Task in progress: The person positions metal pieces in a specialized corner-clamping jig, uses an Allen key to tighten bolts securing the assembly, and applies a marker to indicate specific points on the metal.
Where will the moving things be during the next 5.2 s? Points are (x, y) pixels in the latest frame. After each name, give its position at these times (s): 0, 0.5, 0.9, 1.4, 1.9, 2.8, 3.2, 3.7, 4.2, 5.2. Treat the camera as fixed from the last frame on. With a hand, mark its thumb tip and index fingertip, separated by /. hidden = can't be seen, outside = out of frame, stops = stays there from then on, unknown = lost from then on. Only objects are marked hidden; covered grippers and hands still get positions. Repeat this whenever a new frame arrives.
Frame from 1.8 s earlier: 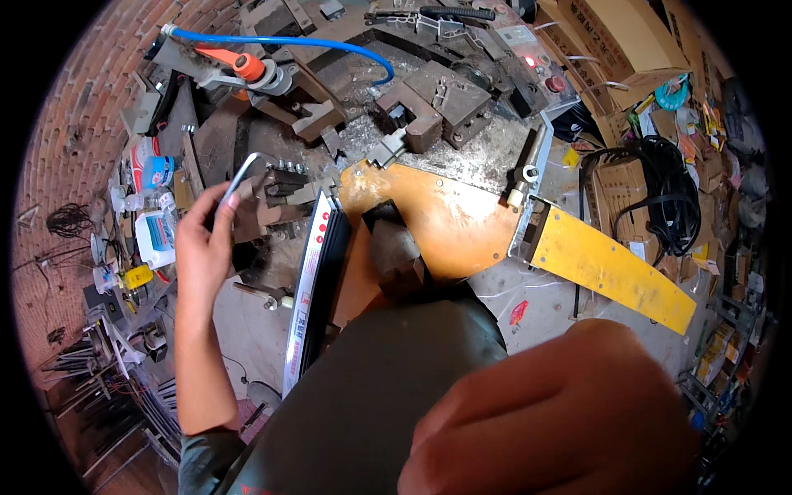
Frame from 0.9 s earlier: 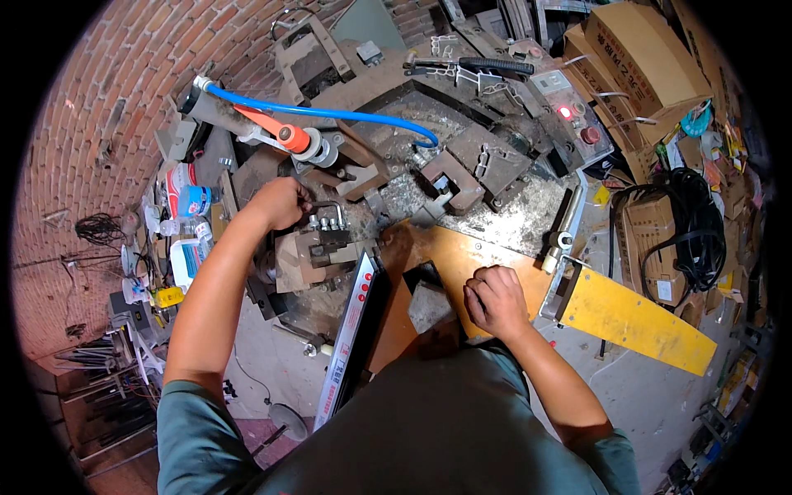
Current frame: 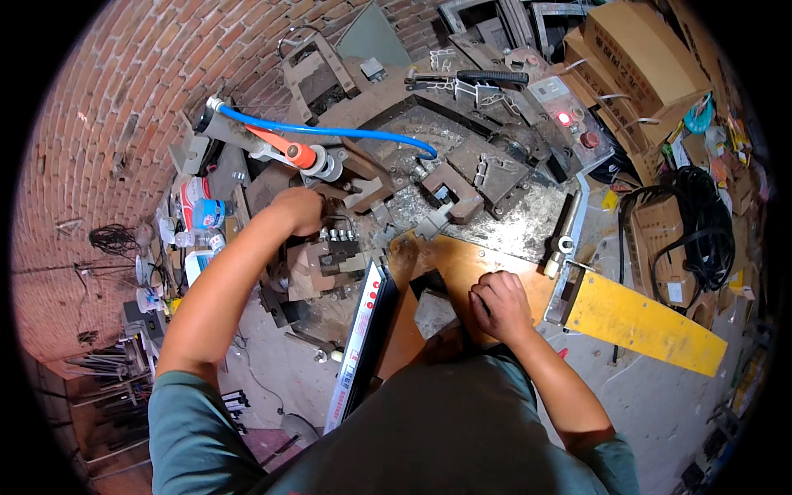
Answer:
left hand: (305, 224)/(307, 217) (307, 231)/(313, 225) (304, 222)/(307, 217) (305, 222)/(307, 217) (318, 222)/(318, 219) (315, 222)/(315, 220) (313, 223)/(315, 218) (317, 224)/(314, 221) (313, 222)/(311, 221) (297, 234)/(321, 226)

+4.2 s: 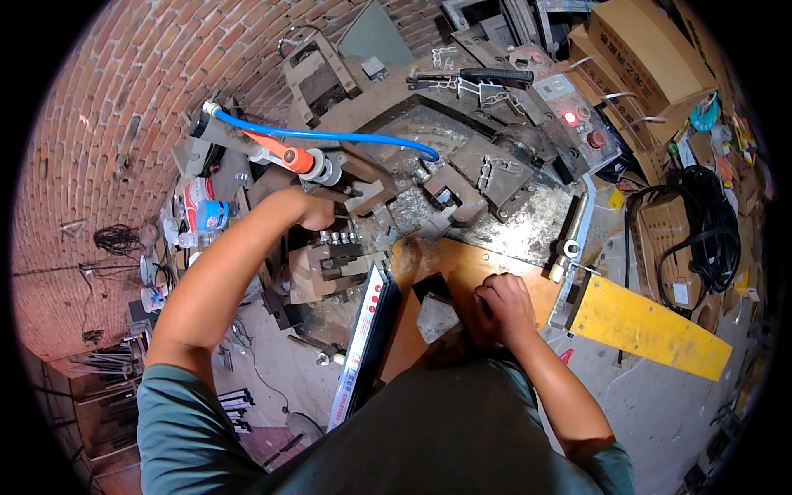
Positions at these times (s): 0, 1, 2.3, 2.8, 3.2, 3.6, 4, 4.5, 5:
left hand: (317, 222)/(315, 222) (301, 235)/(326, 227) (337, 222)/(326, 225) (336, 224)/(332, 220) (334, 227)/(338, 215) (332, 223)/(337, 215) (327, 232)/(325, 232) (340, 232)/(334, 226) (334, 229)/(321, 224)

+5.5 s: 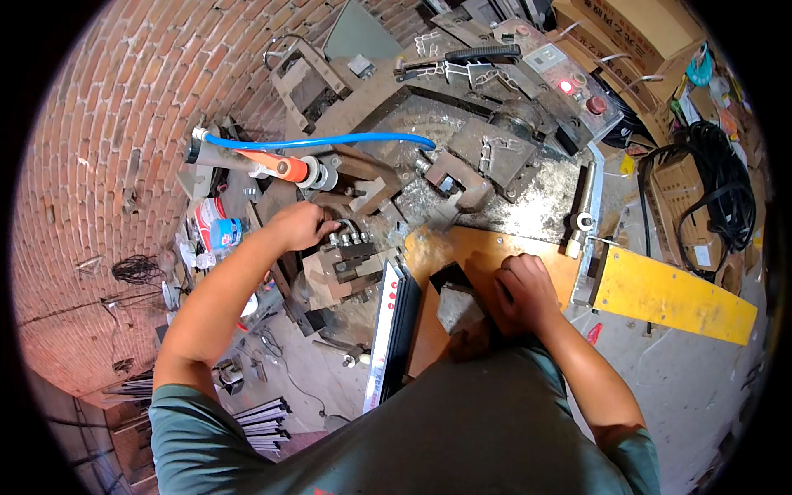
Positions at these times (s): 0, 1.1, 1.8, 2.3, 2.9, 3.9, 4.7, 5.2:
left hand: (338, 227)/(321, 232) (334, 229)/(332, 226) (328, 214)/(320, 220) (322, 226)/(320, 223) (327, 233)/(322, 232) (340, 229)/(331, 234) (335, 223)/(326, 228) (322, 232)/(321, 228)

